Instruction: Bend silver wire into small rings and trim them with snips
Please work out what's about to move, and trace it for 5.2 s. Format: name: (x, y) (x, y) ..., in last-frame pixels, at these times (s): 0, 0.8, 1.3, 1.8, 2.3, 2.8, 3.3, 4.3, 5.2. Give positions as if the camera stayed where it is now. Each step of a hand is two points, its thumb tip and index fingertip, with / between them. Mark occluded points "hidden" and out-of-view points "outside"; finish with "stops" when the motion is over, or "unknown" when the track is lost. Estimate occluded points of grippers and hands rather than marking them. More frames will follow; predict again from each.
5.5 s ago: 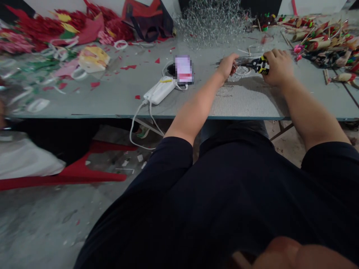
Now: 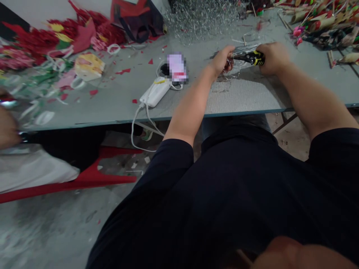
black and yellow snips: (254, 58) (253, 58) (254, 57) (260, 52) (252, 56) (251, 58) (250, 59) (256, 53) (252, 57)
left hand: (237, 37)/(231, 61) (237, 44)/(229, 61) (235, 51)/(228, 58) (231, 46)/(225, 56) (230, 50)/(224, 58) unknown
right hand: (258, 66)/(257, 56) (259, 67)/(257, 56) (259, 68)/(258, 56) (258, 66)/(256, 51) (257, 67)/(255, 50) (253, 71)/(250, 57) (253, 73)/(251, 57) (253, 66)/(252, 49) (250, 72)/(249, 55)

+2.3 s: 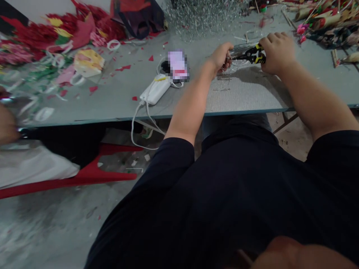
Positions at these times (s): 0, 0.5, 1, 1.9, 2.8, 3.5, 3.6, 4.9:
black and yellow snips: (254, 55) (253, 56) (253, 57) (259, 51) (255, 55) (254, 56) (254, 56) (286, 59)
right hand: (259, 65)/(257, 48) (255, 69)/(252, 55) (255, 72)/(254, 56) (255, 65)/(255, 47) (252, 70)/(251, 53) (245, 74)/(246, 59) (244, 74)/(246, 60) (265, 51)/(270, 47)

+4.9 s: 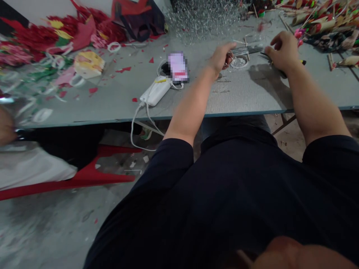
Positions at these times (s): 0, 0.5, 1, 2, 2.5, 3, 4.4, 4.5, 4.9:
silver wire ring piece: (229, 58) (238, 62) (241, 64) (243, 66) (244, 63) (243, 61) (243, 65) (243, 66) (241, 73)
left hand: (232, 41)/(230, 56) (239, 46)/(236, 59) (244, 48)/(238, 63) (244, 53)/(244, 62) (248, 50)/(245, 59) (247, 46)/(246, 54) (241, 44)/(246, 62) (243, 49)/(245, 65) (246, 63)/(240, 72)
right hand: (264, 54)/(269, 50) (237, 67)/(244, 67) (229, 55)/(247, 59) (236, 56)/(249, 57) (234, 50)/(247, 53) unknown

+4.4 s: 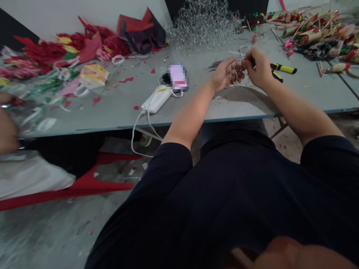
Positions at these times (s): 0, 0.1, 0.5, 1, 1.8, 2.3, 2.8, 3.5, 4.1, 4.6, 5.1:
black and yellow snips: (277, 69) (277, 69) (277, 69) (277, 69) (271, 68) (257, 57) (251, 64) stops
silver wire ring piece: (238, 73) (239, 74) (237, 80) (234, 77) (224, 68) (226, 68) (230, 63) stops
left hand: (236, 54)/(241, 70) (238, 59)/(240, 73) (241, 71)/(236, 79) (239, 70)/(236, 75) (226, 58)/(223, 62) (225, 60)/(227, 65) (232, 64)/(230, 63) (238, 54)/(232, 63) (239, 60)/(231, 67) (237, 57)/(231, 66) (242, 56)/(231, 67)
right hand: (234, 63)/(244, 65) (234, 65)/(241, 67) (230, 73)/(240, 73) (234, 70)/(240, 65) (259, 68)/(267, 68) (244, 66)/(260, 58) (238, 71)/(245, 61) (253, 78)/(251, 60) (254, 78)/(251, 63) (253, 79)/(251, 63) (251, 78)/(251, 60)

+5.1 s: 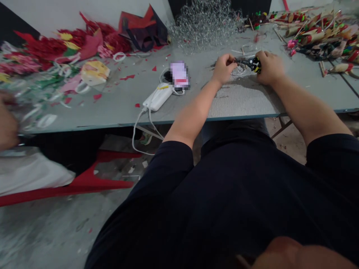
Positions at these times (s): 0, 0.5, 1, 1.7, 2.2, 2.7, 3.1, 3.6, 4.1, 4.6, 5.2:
black and yellow snips: (254, 64) (254, 62) (253, 61) (253, 62) (254, 61) (254, 60) (258, 58) (255, 63) (255, 63) (253, 65) (252, 65)
silver wire ring piece: (233, 64) (232, 59) (231, 57) (231, 58) (231, 58) (230, 58) (227, 57) (230, 59) stops
left hand: (244, 55)/(233, 66) (239, 54)/(238, 59) (236, 63)/(237, 59) (243, 55)/(242, 58) (251, 55)/(243, 60) (247, 55)/(244, 61) (234, 47)/(231, 58) (230, 60)/(237, 60) (232, 58)/(236, 59) (232, 58)/(236, 61) (251, 57)/(242, 61)
right hand: (252, 78)/(253, 60) (245, 71)/(246, 54) (240, 80)/(244, 56) (247, 70)/(249, 56) (251, 67)/(251, 54) (249, 67)/(248, 53) (261, 70)/(258, 53) (243, 73)/(246, 57) (245, 73)/(248, 56) (241, 77)/(245, 59) (236, 76)/(244, 63)

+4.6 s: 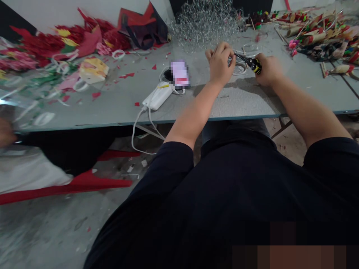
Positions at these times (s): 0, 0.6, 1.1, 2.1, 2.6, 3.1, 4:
black and yellow snips: (254, 65) (253, 65) (267, 54) (269, 53) (271, 53) (270, 53) (266, 57)
left hand: (233, 57)/(237, 61) (252, 57)/(243, 61) (242, 63)/(239, 67) unknown
right hand: (242, 77)/(246, 59) (237, 76)/(245, 63) (256, 58)/(258, 54) (266, 65)/(264, 57) (270, 66)/(267, 58) (260, 64)/(264, 58) (264, 69)/(263, 61)

